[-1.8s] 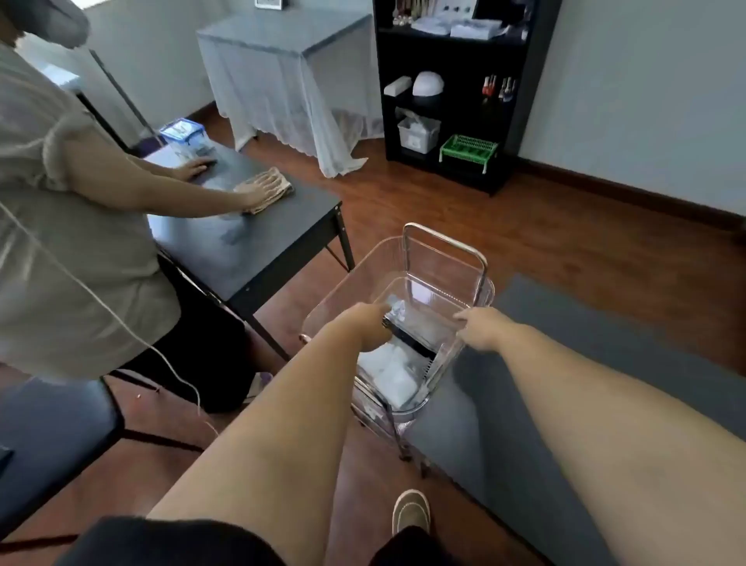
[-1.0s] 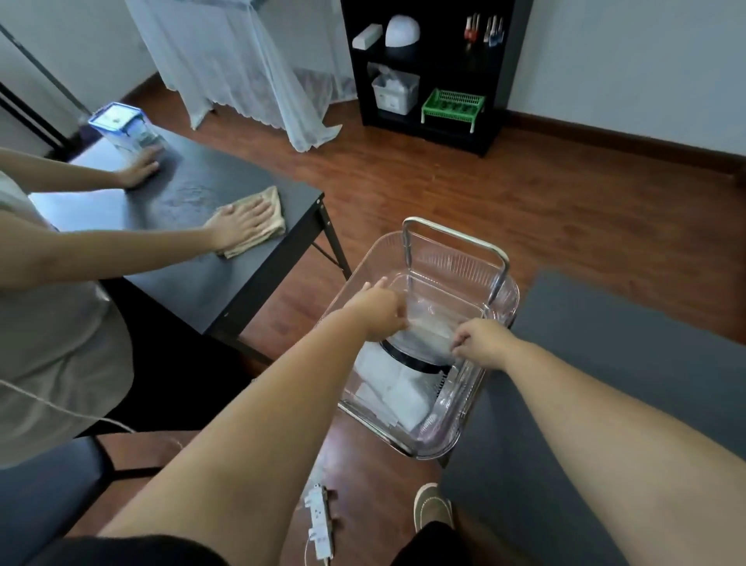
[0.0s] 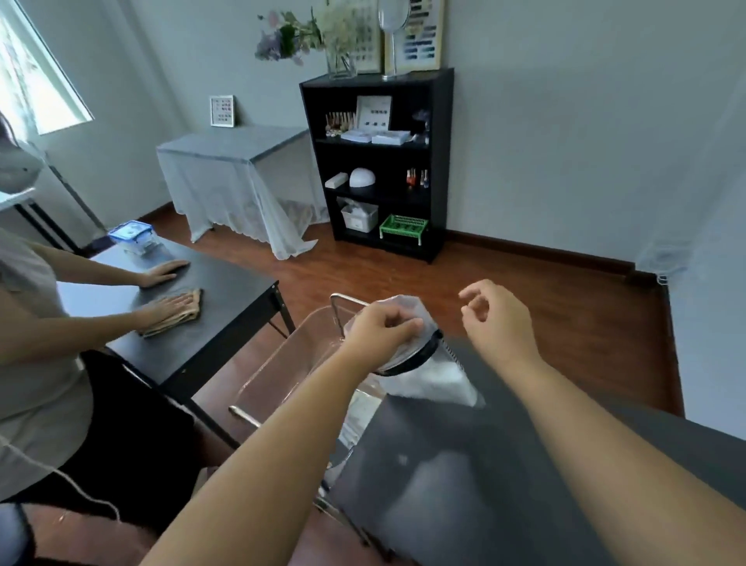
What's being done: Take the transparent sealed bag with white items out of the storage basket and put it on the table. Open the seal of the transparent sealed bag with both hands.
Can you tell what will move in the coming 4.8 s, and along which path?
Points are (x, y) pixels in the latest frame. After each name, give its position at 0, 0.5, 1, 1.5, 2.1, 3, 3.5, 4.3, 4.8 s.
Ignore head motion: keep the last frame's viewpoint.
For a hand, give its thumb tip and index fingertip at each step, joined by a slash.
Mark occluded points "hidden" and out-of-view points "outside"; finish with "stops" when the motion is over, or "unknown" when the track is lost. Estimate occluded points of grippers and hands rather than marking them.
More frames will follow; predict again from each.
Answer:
transparent zip bag with white pads: (427, 362) (505, 386) (586, 461) (576, 464) (585, 461) (559, 444) (570, 455) (533, 450) (568, 481)
left hand: (420, 324)/(415, 335) (478, 319)/(474, 352) (545, 356)/(552, 379) (546, 391)/(536, 385) (562, 388)/(563, 385) (535, 359)/(543, 356) (541, 381)/(551, 377) (529, 363)/(528, 361) (554, 390)/(560, 387)
right hand: (465, 310)/(458, 301) (524, 354)/(519, 353) (561, 391)/(562, 388) (574, 415)/(578, 407) (576, 396)/(585, 389) (594, 404)/(593, 414) (571, 390)/(570, 386) (577, 412)/(577, 414) (574, 396)/(575, 393)

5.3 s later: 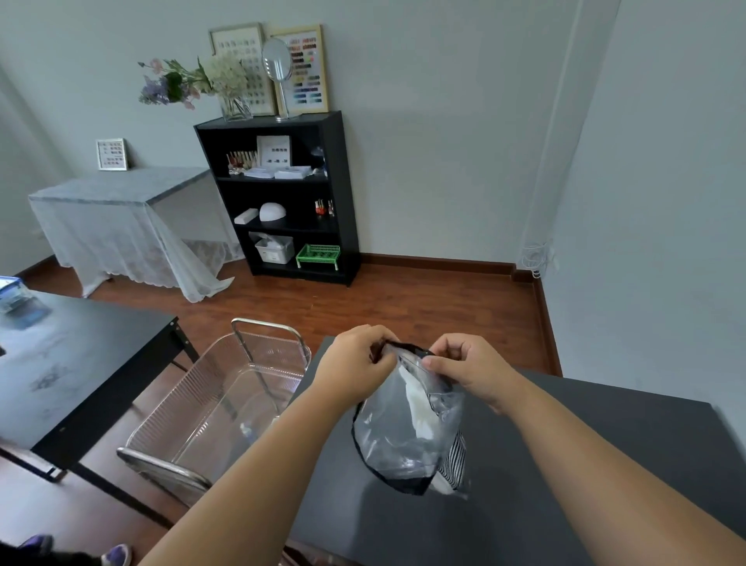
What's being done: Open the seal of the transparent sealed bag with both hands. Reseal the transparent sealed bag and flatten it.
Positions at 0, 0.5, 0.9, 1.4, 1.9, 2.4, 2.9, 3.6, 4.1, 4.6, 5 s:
transparent zip bag with white pads: (410, 420) (413, 400) (430, 397) (414, 402) (425, 396) (426, 396) (439, 414) (443, 368) (444, 382) (448, 389) (447, 393)
left hand: (393, 350)/(400, 346) (385, 332)/(375, 343) (387, 361)/(390, 345) (398, 347)/(396, 350) (419, 356)/(425, 327) (408, 363)/(411, 354) (481, 405)/(468, 378) (447, 325)/(442, 326) (462, 345)/(454, 328) (400, 383)/(394, 372) (424, 353)/(418, 326)
right hand: (422, 364)/(430, 368) (425, 357)/(445, 380) (433, 350)/(440, 359) (429, 383)/(451, 393) (431, 362)/(442, 366) (481, 372)/(475, 374) (477, 361)/(478, 367) (489, 374)/(490, 374) (472, 344)/(469, 325) (501, 328)/(501, 328) (471, 339)/(471, 309)

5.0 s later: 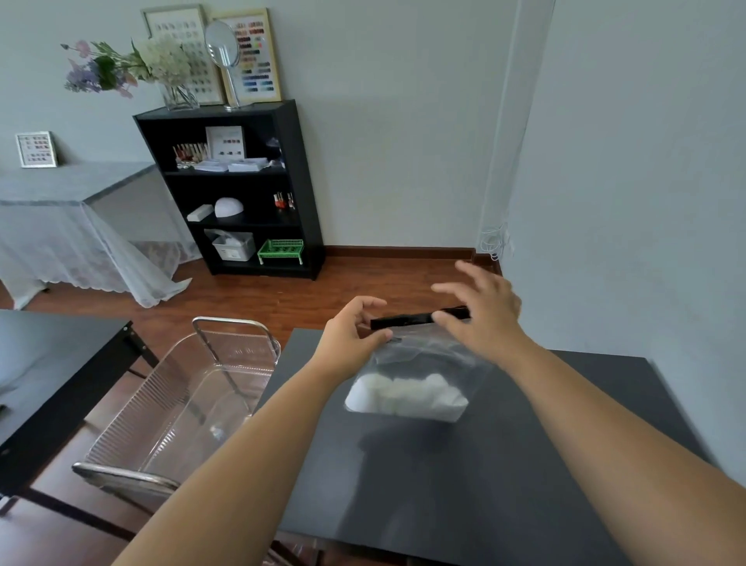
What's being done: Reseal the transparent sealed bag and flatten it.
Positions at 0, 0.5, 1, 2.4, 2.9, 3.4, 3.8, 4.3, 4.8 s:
transparent zip bag with white pads: (417, 368) (422, 351) (420, 347) (404, 343) (394, 345) (404, 340) (380, 331) (387, 327) (397, 335)
left hand: (393, 332)/(385, 306) (383, 337)/(381, 337) (374, 350)/(366, 357) (374, 275)/(373, 278) (379, 276)/(379, 280) (386, 282)/(390, 278) (372, 268)/(373, 274) (380, 272)/(377, 278) (391, 282)/(386, 283)
right hand: (436, 314)/(434, 286) (421, 295)/(422, 297) (427, 277)/(431, 275) (400, 287)/(408, 293) (386, 288)/(389, 287) (390, 287)/(394, 291) (396, 285)/(404, 288) (397, 288)/(407, 289) (397, 290)/(410, 295)

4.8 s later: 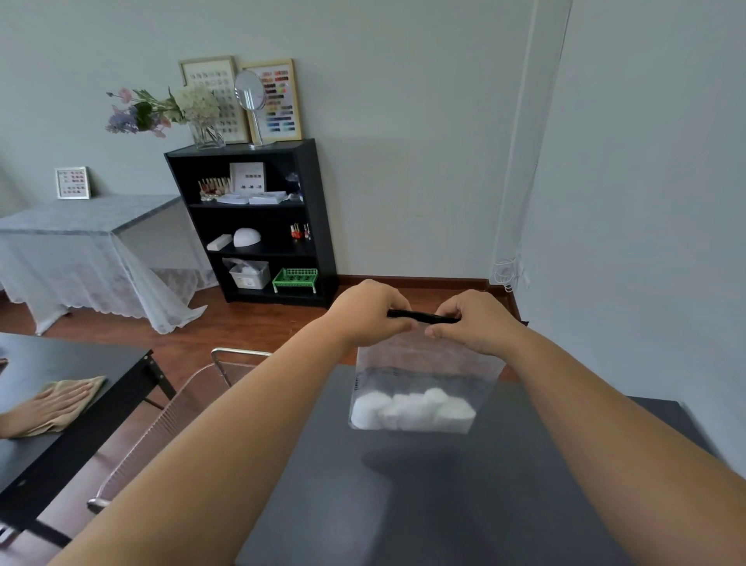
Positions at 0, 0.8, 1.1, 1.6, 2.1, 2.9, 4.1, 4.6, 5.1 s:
transparent zip bag with white pads: (422, 376) (421, 367) (417, 371) (419, 374) (408, 379) (390, 393) (392, 400) (396, 413) (409, 464)
left hand: (416, 322)/(411, 322) (406, 321)/(401, 322) (405, 324)/(394, 328) (411, 329)/(407, 327) (409, 330)/(408, 330) (393, 337)/(391, 336) (368, 353)/(314, 354) (361, 374)/(302, 372) (349, 418)/(339, 420)
right hand: (422, 330)/(435, 335) (460, 319)/(469, 322) (451, 321)/(456, 317) (439, 325)/(444, 325) (422, 328)/(427, 329) (399, 329)/(401, 334) (452, 336)/(454, 336) (452, 356)/(497, 355) (467, 378)/(490, 397)

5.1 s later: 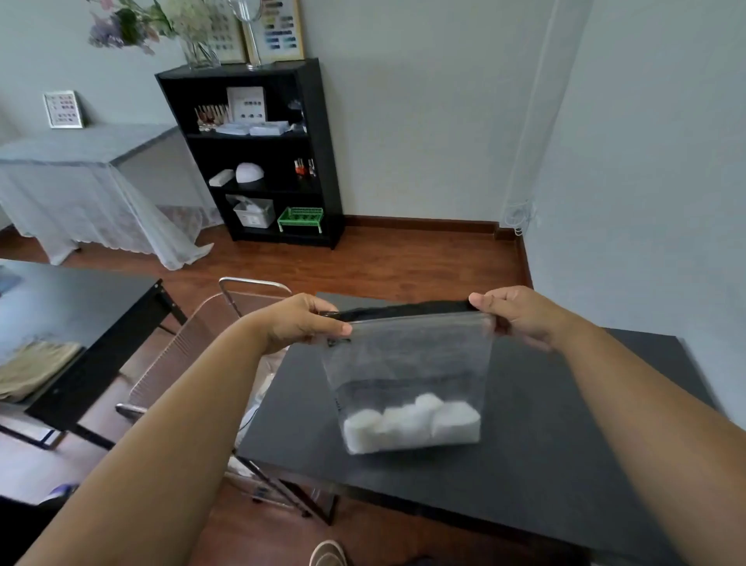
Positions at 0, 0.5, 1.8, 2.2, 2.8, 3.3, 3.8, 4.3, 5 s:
transparent zip bag with white pads: (408, 377) (406, 387) (402, 384) (401, 385) (402, 385) (402, 385) (401, 385) (407, 389) (406, 394)
left hand: (352, 334)/(343, 338) (379, 359)/(356, 332) (393, 380)/(391, 353) (393, 380)/(391, 355) (395, 379)/(394, 358) (395, 378)/(395, 359) (394, 382)/(392, 356) (396, 328)/(394, 315) (397, 332)/(398, 328)
right hand: (469, 299)/(491, 319) (443, 354)/(454, 332) (413, 379)/(416, 351) (413, 379)/(414, 354) (415, 377)/(415, 356) (415, 375)/(415, 357) (412, 380)/(414, 357) (419, 314)/(411, 315) (414, 328)/(412, 327)

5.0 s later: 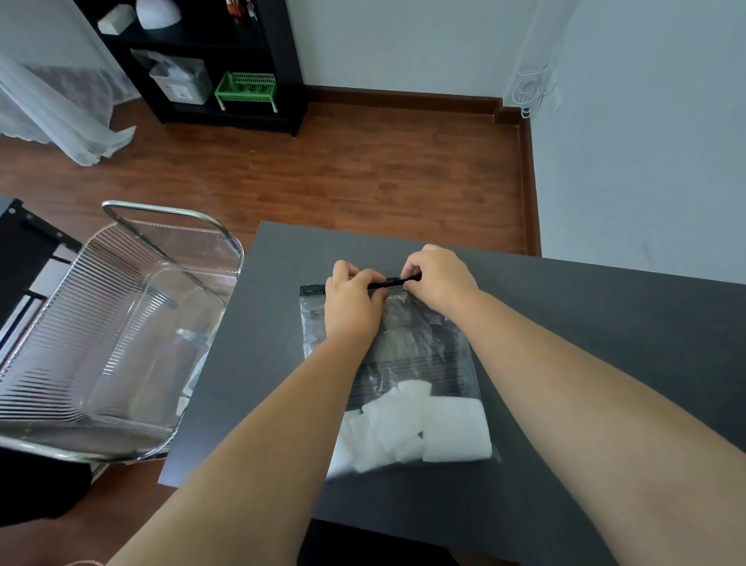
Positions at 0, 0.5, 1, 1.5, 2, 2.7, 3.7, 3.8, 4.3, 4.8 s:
left hand: (381, 288)/(382, 280) (372, 298)/(374, 300) (371, 291)/(375, 296) (372, 321)/(370, 288) (391, 362)/(388, 324) (364, 323)/(357, 289) (356, 321)/(355, 292) (342, 323)/(338, 294) (361, 329)/(347, 295) (367, 328)/(361, 297)
right hand: (406, 282)/(403, 279) (408, 278)/(403, 280) (411, 277)/(405, 280) (426, 317)/(426, 283) (408, 366)/(413, 322) (407, 315)/(397, 281) (421, 311)/(412, 282) (433, 309)/(424, 281) (391, 319)/(382, 293) (384, 325)/(377, 297)

